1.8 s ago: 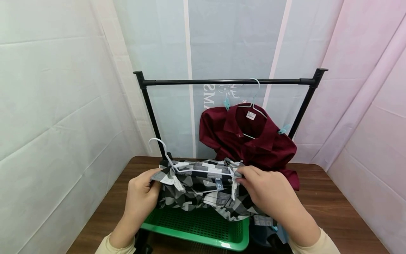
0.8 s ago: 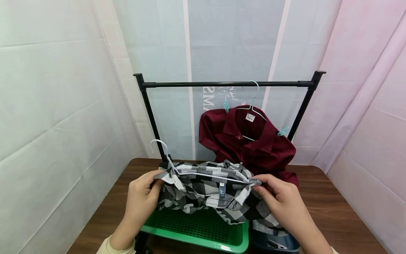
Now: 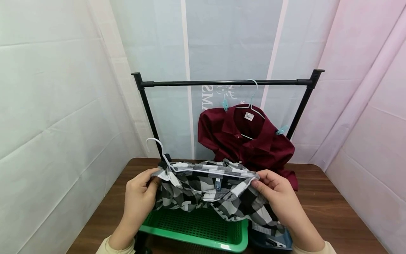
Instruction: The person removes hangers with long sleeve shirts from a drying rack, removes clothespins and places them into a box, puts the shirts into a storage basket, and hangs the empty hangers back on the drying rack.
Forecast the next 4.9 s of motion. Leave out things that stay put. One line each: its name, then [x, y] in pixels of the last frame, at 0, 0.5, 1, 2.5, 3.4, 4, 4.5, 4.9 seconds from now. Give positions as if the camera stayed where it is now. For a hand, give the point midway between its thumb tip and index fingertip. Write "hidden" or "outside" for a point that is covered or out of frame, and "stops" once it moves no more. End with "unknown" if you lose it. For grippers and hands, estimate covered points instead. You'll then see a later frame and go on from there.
black and white checkered shirt: [209, 190] [210, 190] [209, 189] [216, 201] stops
white wire hanger: [178, 173] [176, 172] [176, 171] [184, 178] [188, 180] [202, 175] [212, 172] [222, 169]
left hand: [162, 174] [163, 174] [164, 175] [169, 182] [174, 184] [176, 184] [176, 186] [176, 188]
right hand: [255, 183] [254, 180] [252, 175] [262, 176] [252, 187] [270, 178] [284, 173] [296, 170]

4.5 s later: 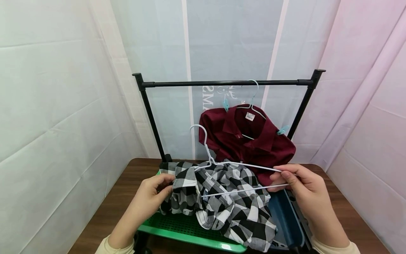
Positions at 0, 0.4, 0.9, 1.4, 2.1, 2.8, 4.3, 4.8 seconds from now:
white wire hanger: [213, 172] [223, 169] [231, 165] [242, 162] [254, 157] [251, 155] [248, 153] [246, 153]
left hand: [177, 186] [177, 188] [177, 189] [176, 188] [169, 191] [172, 219] [156, 123] [148, 104]
right hand: [285, 173] [297, 171] [307, 169] [319, 167] [334, 166] [331, 164] [327, 163] [323, 164]

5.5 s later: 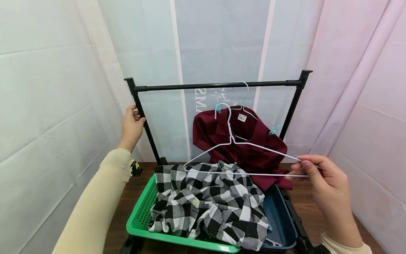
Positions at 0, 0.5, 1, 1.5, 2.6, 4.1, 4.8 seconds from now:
white wire hanger: [233, 153] [232, 150] [220, 137] [211, 115] [199, 118] [194, 121] [191, 122]
left hand: [141, 111] [143, 114] [145, 114] [144, 115] [145, 117] [145, 118] [146, 120]
right hand: [306, 163] [304, 162] [286, 145] [269, 114] [242, 115] [232, 133] [240, 139]

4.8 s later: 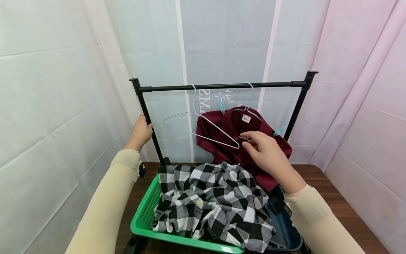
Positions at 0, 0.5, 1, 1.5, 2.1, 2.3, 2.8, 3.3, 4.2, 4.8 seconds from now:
black and white checkered shirt: [213, 205] [213, 205] [213, 205] [213, 205] [213, 205] [213, 205] [213, 205] [211, 200] [198, 195] [196, 200]
left hand: [150, 121] [150, 121] [150, 120] [150, 121] [147, 128] [154, 138] [178, 195] [185, 215] [188, 203] [193, 197]
right hand: [245, 140] [256, 160] [261, 181] [259, 197] [260, 221] [262, 227] [261, 221] [253, 220] [230, 177] [204, 200]

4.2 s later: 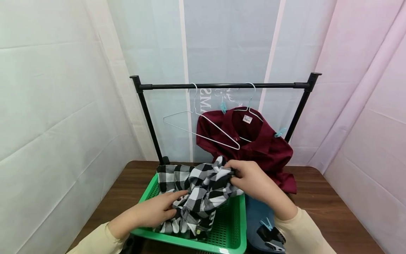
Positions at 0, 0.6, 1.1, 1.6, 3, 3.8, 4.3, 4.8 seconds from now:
left hand: [187, 204] [193, 198] [195, 232] unknown
right hand: [231, 179] [203, 201] [207, 229] [205, 229] [230, 177] [236, 169] [235, 161] [228, 171]

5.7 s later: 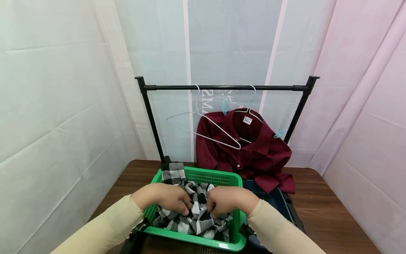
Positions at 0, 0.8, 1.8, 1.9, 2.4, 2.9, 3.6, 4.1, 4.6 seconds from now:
black and white checkered shirt: [197, 208] [192, 214] [187, 208] [187, 208] [193, 213] [195, 214] [196, 210] [197, 209] [199, 207]
left hand: [192, 215] [192, 208] [176, 165] [177, 166] [191, 204] [187, 218] [189, 217] [191, 216] [194, 206]
right hand: [213, 218] [211, 223] [210, 226] [210, 226] [212, 225] [210, 225] [213, 216] [213, 218] [214, 207]

